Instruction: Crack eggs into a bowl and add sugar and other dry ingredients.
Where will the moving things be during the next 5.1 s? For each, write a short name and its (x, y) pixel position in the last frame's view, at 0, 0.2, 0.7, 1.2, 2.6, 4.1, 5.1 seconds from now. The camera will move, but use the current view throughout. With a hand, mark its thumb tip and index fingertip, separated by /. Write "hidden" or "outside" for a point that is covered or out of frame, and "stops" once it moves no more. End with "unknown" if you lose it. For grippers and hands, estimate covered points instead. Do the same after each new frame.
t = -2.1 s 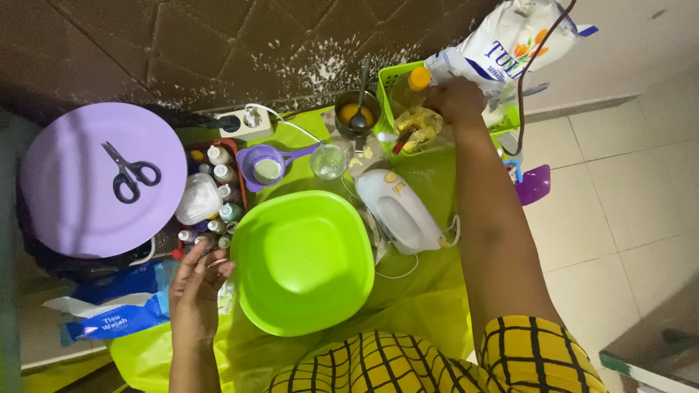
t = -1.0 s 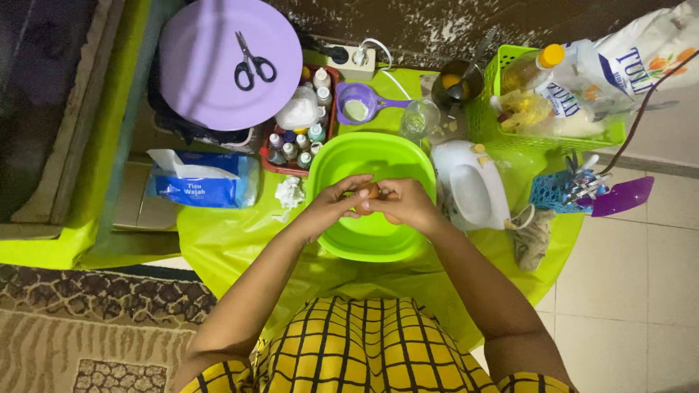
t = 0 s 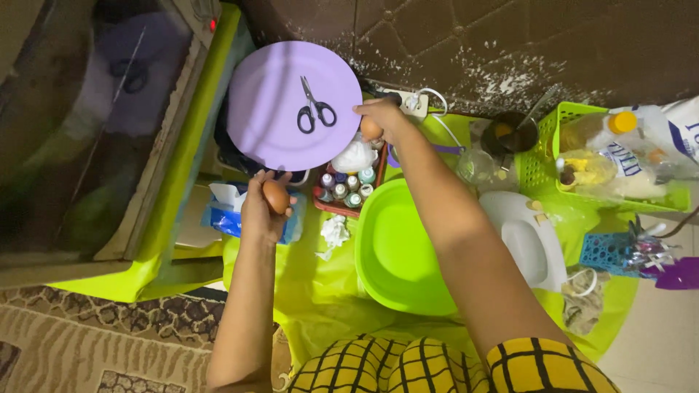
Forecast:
round purple plate: (294, 106) (297, 111) (367, 141) (602, 288) (485, 169) (465, 158) (472, 182)
black-handled scissors: (313, 106) (317, 112) (389, 145) (609, 301) (497, 177) (475, 166) (478, 181)
dark brown egg: (275, 196) (275, 198) (302, 223) (433, 301) (381, 211) (386, 224) (432, 252)
light brown egg: (371, 128) (373, 136) (435, 182) (622, 354) (520, 226) (500, 208) (477, 257)
left hand: (260, 173)/(271, 174) (262, 174)/(271, 176) (300, 190)/(306, 199) (454, 284)/(450, 296) (396, 188)/(387, 208) (390, 196)/(394, 207) (426, 247)/(428, 237)
right hand: (353, 110)/(362, 105) (358, 119)/(367, 112) (420, 159)/(421, 152) (614, 324)/(612, 307) (514, 201)/(513, 193) (501, 182)/(509, 175) (458, 266)/(491, 247)

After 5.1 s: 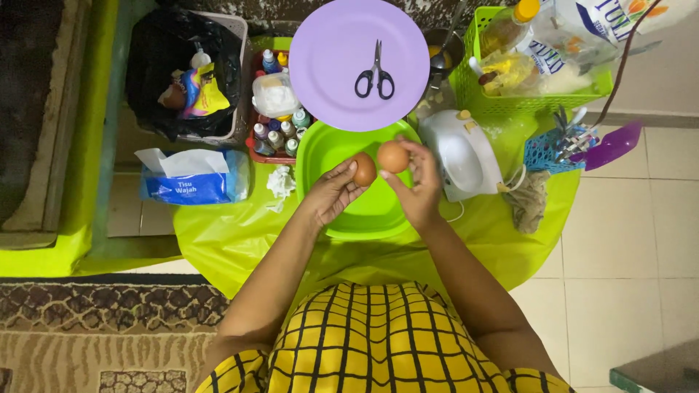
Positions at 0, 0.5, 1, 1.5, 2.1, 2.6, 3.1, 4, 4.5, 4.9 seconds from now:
dark brown egg: (363, 169) (353, 168) (339, 169) hidden hidden hidden hidden hidden (317, 177) (323, 178)
light brown egg: (393, 156) (395, 148) (364, 169) (358, 169) (356, 168) (352, 146) (352, 145) (349, 162) (356, 164) (355, 166)
left hand: (352, 164)/(358, 157) (344, 164)/(351, 155) (363, 182)/(359, 157) (356, 184)/(347, 167) (350, 182)/(344, 164) (336, 158)/(359, 143) (326, 154)/(364, 143) (334, 167)/(355, 160) (339, 187)/(335, 157) (348, 183)/(344, 154)
right hand: (378, 171)/(403, 143) (381, 161)/(408, 133) (368, 163)/(368, 162) (363, 183)/(359, 160) (369, 177)/(357, 157) (397, 147)/(371, 144) (401, 142)/(378, 143) (389, 169)/(370, 158) (376, 171)/(378, 142) (369, 176)/(367, 154)

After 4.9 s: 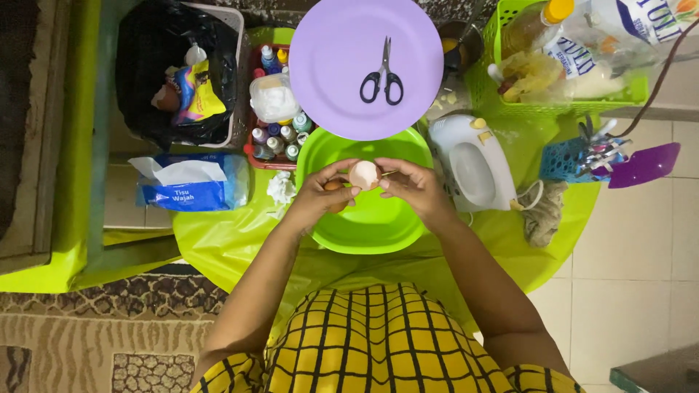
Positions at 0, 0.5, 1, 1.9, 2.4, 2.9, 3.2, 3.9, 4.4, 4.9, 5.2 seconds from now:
dark brown egg: (332, 186) (210, 122) (340, 180) (351, 171) (340, 160) (333, 162) (341, 164) (351, 172) stops
light brown egg: (365, 174) (186, 75) (187, 52) stops
light brown egg: hidden hidden hidden (371, 171) (385, 174) (381, 165) (379, 160) (369, 170) stops
left hand: (357, 193)/(354, 162) (186, 87)/(197, 82) (340, 154)/(349, 146) (350, 161)/(356, 147) (326, 151)/(335, 147) (324, 152)/(330, 146) (331, 155)/(336, 152) (342, 161)/(350, 159) (373, 179)/(368, 151) (372, 181)/(361, 162) (370, 182)/(357, 163)
right hand: (380, 186)/(378, 162) (618, 75)/(611, 59) (553, 78)/(552, 71) (390, 160)/(379, 152) (381, 161)/(376, 149) (383, 169)/(374, 155) (378, 174)/(376, 150) (364, 184)/(369, 160) (383, 161)/(378, 150) (375, 179)/(373, 153) (379, 179)/(374, 154)

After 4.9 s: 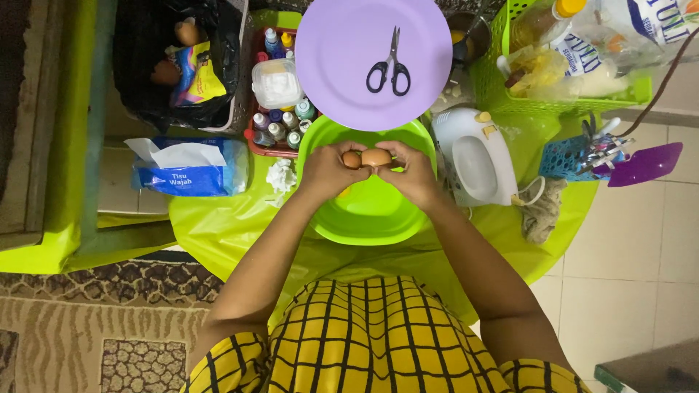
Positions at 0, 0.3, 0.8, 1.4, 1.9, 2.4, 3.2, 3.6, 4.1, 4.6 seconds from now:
dark brown egg: (352, 159) (352, 161) (342, 163) (322, 154) (324, 157) (324, 157) (323, 157) (330, 163) (337, 166) (215, 106)
light brown egg: (376, 157) (375, 159) (370, 158) (370, 148) (372, 148) (369, 157) (379, 154) (378, 162) (366, 162) (191, 69)
left hand: (374, 174)/(363, 154) (371, 175)/(359, 155) (352, 176)/(356, 150) (352, 155)/(380, 154) (353, 149)/(383, 155) (345, 164)/(370, 151) (353, 177)/(350, 140) (356, 181)/(355, 149) (360, 179)/(358, 145) (206, 76)/(191, 60)
right hand: (376, 172)/(375, 145) (381, 172)/(376, 146) (390, 171)/(368, 145) (399, 154)/(385, 150) (406, 159)/(389, 155) (424, 152)/(395, 149) (407, 178)/(410, 141) (402, 180)/(394, 152) (378, 185)/(378, 147) (579, 86)/(592, 70)

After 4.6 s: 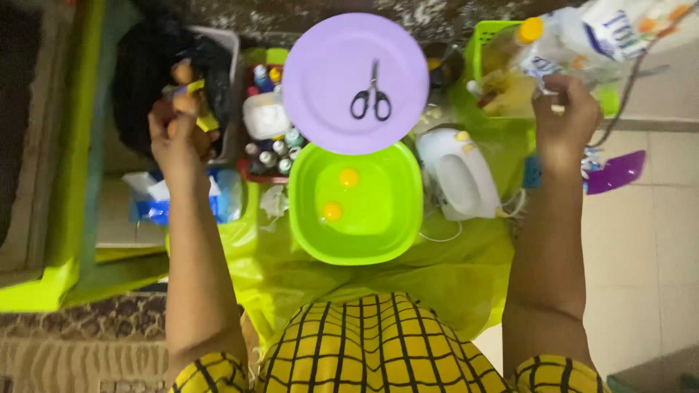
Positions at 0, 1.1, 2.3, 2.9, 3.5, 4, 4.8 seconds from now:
dark brown egg: (198, 142) (330, 174) (341, 183) (333, 181) (336, 177) (338, 178) (298, 184)
light brown egg: (175, 107) (150, 85) stops
left hand: (188, 115)/(173, 101) (322, 168)/(335, 150) (335, 176)/(342, 171) (359, 193)/(352, 164) (359, 188)/(342, 177) (354, 191)/(340, 175) (327, 173)/(356, 178)
right hand: (539, 96)/(547, 81) (530, 69)/(536, 73) (350, 191)/(355, 166) (372, 170)/(364, 168) (363, 187)/(361, 164) (359, 188)/(357, 165) (387, 176)/(362, 183)

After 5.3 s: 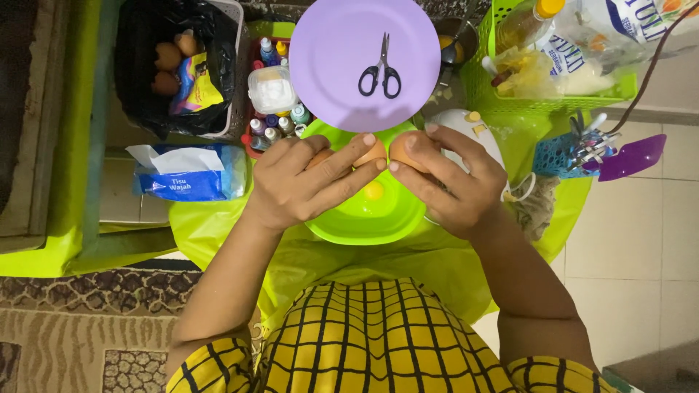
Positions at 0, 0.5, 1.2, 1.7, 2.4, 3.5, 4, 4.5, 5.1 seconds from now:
dark brown egg: (319, 159) (331, 165) (341, 168) (219, 117) (303, 140) (366, 149) (363, 161) (358, 161) (352, 158)
light brown egg: (388, 150) (379, 168) (372, 161) (203, 73) (175, 73) stops
light brown egg: hidden hidden hidden hidden hidden (481, 108) (406, 152) (403, 147) (378, 154)
left hand: (351, 143)/(379, 158) (352, 169)/(368, 161) (361, 175)/(361, 148) (199, 89)/(194, 69) (313, 127)/(307, 100) (365, 149)/(370, 123) (354, 156)/(365, 147) (354, 155)/(359, 142) (374, 173)/(364, 149)
right hand: (421, 155)/(392, 163) (412, 164)/(392, 156) (380, 179)/(391, 150) (591, 37)/(586, 25) (554, 42)/(553, 10) (472, 125)/(502, 95) (389, 166)/(421, 136) (406, 147)/(408, 138) (378, 170)/(383, 142)

